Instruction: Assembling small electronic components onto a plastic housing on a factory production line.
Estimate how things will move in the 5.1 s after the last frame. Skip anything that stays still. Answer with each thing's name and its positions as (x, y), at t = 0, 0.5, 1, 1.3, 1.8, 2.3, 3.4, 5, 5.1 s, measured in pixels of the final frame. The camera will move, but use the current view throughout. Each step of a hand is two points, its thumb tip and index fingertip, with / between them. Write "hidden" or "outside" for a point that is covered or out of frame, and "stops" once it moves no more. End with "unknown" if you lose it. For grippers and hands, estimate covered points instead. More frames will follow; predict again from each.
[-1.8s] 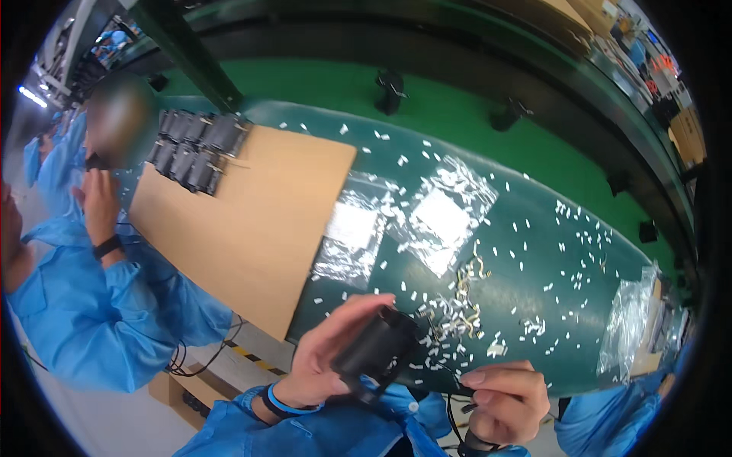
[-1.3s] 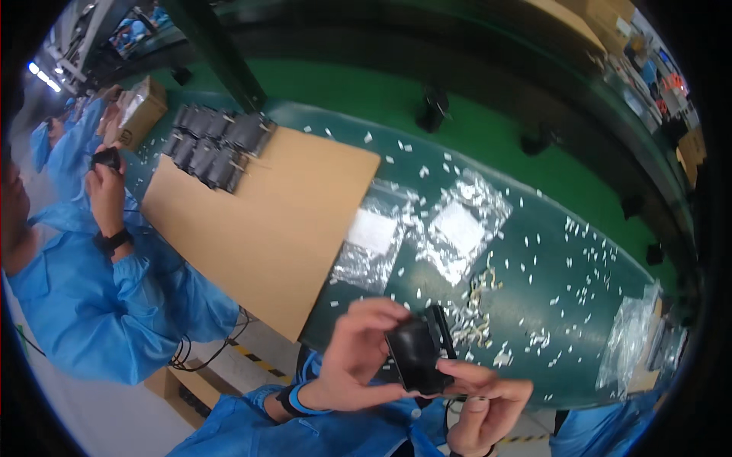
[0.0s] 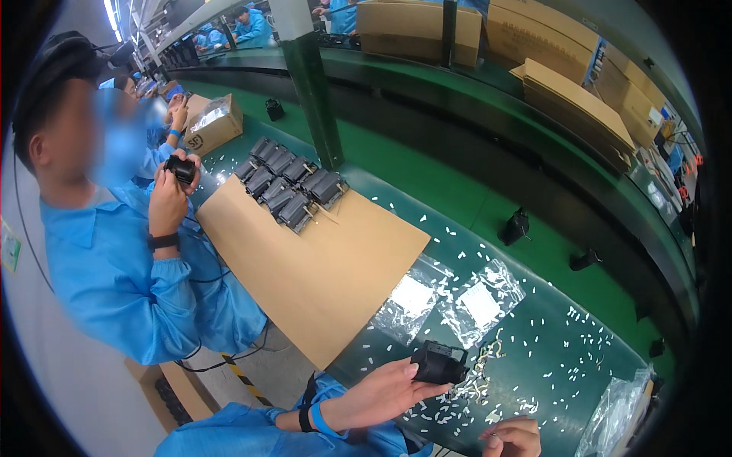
black plastic housing: (439, 363) (447, 363) (438, 373) (441, 386) (439, 384) (438, 386) (437, 389) (433, 419) (433, 419)
curved metal strip: (459, 409) (471, 405) (483, 400) (481, 402) (480, 396) (478, 394) (465, 400) (457, 409) (457, 409)
left hand: (415, 367)/(445, 358) (418, 367)/(451, 356) (406, 382)/(443, 350) (411, 401)/(449, 364) (417, 401)/(439, 355) (420, 405)/(437, 355) (422, 404)/(444, 348) (443, 410)/(456, 400) (443, 410)/(457, 401)
right hand: (492, 436)/(500, 434) (481, 434)/(491, 431) (475, 429)/(484, 431) (474, 429)/(482, 429) (474, 421)/(481, 417) (469, 426)/(479, 422) (469, 412)/(476, 406) stops

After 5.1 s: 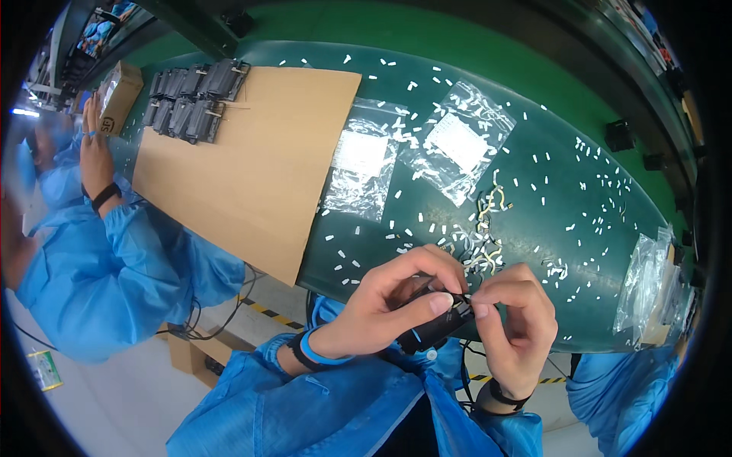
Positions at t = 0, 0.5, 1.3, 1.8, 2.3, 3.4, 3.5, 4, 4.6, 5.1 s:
black plastic housing: (435, 320) (429, 309) (430, 320) (435, 319) (445, 319) (441, 245) (441, 243) (460, 258) (459, 261) (464, 268)
curved metal strip: (464, 298) hidden hidden hidden hidden (467, 281) (466, 279) (465, 288) (468, 293) (461, 288)
left hand: (445, 304)/(460, 288) (457, 299)/(459, 283) (462, 296)/(474, 283) (465, 276)/(469, 261) (463, 277)/(479, 267) (430, 302)/(450, 286) (435, 301)/(452, 287) (444, 295)/(448, 285) (445, 304)/(452, 295) (443, 296)/(445, 281)
right hand: (479, 302)/(483, 296) (489, 297)/(481, 291) (486, 293)/(492, 284) (487, 288)/(493, 284) (496, 299)/(498, 292) (475, 300)/(491, 284) (473, 292)/(486, 282) (476, 296)/(483, 291) (474, 297)/(487, 288) (469, 303)/(471, 287)

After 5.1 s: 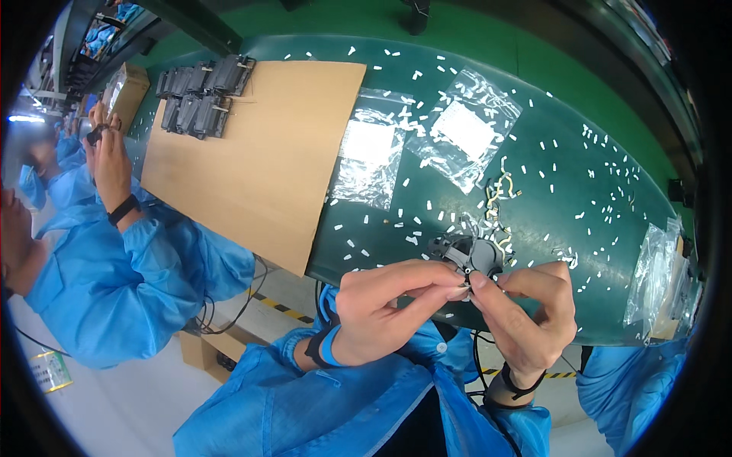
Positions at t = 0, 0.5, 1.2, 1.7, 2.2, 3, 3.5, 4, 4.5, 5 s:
black plastic housing: (470, 258) (505, 290) (657, 161) stops
black plastic housing: (209, 117) (209, 117) (209, 117) (209, 117) (209, 117) (209, 117) (209, 117) (230, 116) (290, 137) (307, 144)
curved metal strip: hidden hidden hidden (486, 255) (506, 268) (483, 273) (477, 284) (487, 276) (455, 312) (458, 318)
left hand: (450, 287)/(452, 272) (452, 325)/(459, 319) (405, 276)/(415, 268) (444, 267)/(453, 242) (451, 278)/(462, 263) (445, 279)/(460, 268) (415, 244)/(407, 198) (240, 132)/(216, 111) (293, 173)/(276, 150) (329, 167)/(287, 113)
right hand: (477, 295)/(478, 278) (541, 272)/(521, 239) (528, 194)/(521, 162) (502, 258)/(506, 249) (456, 289)/(472, 268) (470, 296)/(469, 300) (488, 278)/(492, 279) (503, 278)/(504, 273) (470, 301)/(468, 301) (476, 319)/(478, 317)

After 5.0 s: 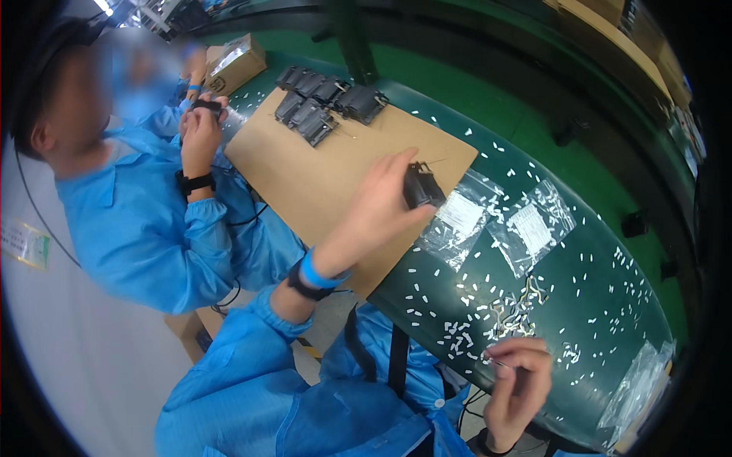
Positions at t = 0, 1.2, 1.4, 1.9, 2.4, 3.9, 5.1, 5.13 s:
black plastic housing: (422, 190) (463, 331) (463, 327) (466, 324) (470, 324) (478, 317) (467, 356) (468, 356)
curved metal strip: (494, 360) (511, 328) (508, 328) (523, 330) (517, 333) (499, 347) stops
left hand: (435, 215)/(415, 158) (420, 379)/(490, 286) (424, 375)/(491, 285) (464, 326)/(486, 291) (449, 350)/(490, 287) (480, 305)/(487, 263) (483, 339)/(499, 324) (483, 340)/(498, 324)
right hand: (508, 363)/(509, 362) (501, 366)/(511, 360) (500, 361)/(509, 360) (515, 374)/(527, 368) (506, 372)/(521, 370) (508, 357)/(518, 341) (503, 352)/(511, 345) (503, 353)/(508, 345)

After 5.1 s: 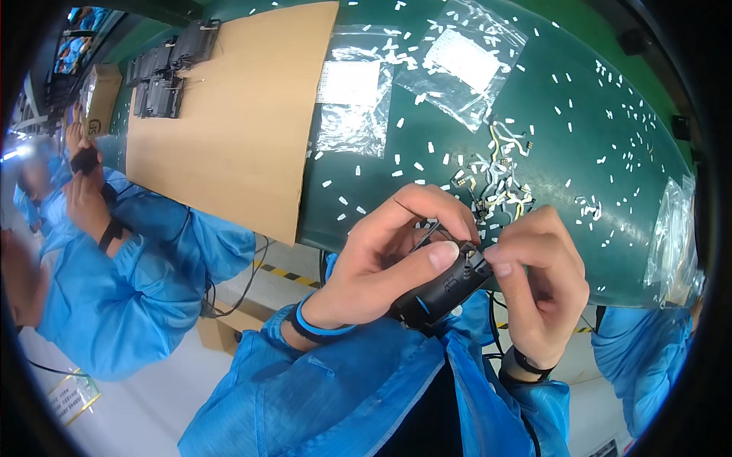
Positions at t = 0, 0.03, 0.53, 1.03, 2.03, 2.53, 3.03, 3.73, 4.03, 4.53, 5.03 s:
black plastic housing: (443, 286) (444, 284) (450, 286) (438, 253) (427, 213) (431, 248) (457, 261) (443, 270) (447, 256) (526, 311) (604, 10)
curved metal strip: (480, 254) (481, 253) (482, 247) (479, 256) (474, 264) (472, 268) (480, 265) (484, 261) (471, 255) hidden hidden
left hand: (453, 257)/(468, 227) (453, 259)/(467, 228) (471, 279)/(468, 229) (456, 248)/(465, 236) (447, 255)/(455, 271) (449, 276)/(451, 266) (458, 284)/(463, 271) (464, 276)/(454, 263) (461, 266)/(459, 252) (481, 306)/(483, 299) (366, 258)/(355, 229)
right hand: (495, 257)/(501, 251) (495, 258)/(497, 253) (510, 271)/(494, 249) (480, 264)/(489, 253) (474, 257)/(486, 243) (477, 269)/(489, 265) (481, 272)/(495, 263) (499, 246)/(515, 234) (474, 273)/(479, 259) (515, 264)/(484, 221) (596, 15)/(600, 8)

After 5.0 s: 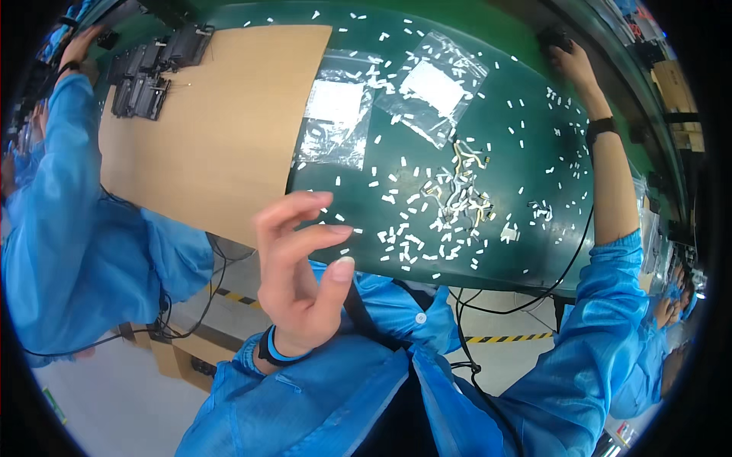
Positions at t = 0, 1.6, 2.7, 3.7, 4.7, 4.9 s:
black plastic housing: (555, 41) (658, 104) stops
black plastic housing: (150, 98) (150, 98) (150, 98) (148, 134) (435, 229) (434, 248)
curved metal strip: hidden (501, 225) (455, 233) hidden (487, 234) (475, 251)
left hand: (349, 257)/(340, 230) (445, 231)/(464, 211) (432, 241)/(436, 226) (156, 158)/(150, 145) (394, 268)/(381, 181) (403, 279)/(412, 206)
right hand: (547, 46)/(552, 39) (471, 230)/(471, 208) (461, 247)/(475, 232) (441, 269)/(446, 250) (497, 244)/(502, 240) (492, 254)/(495, 247)

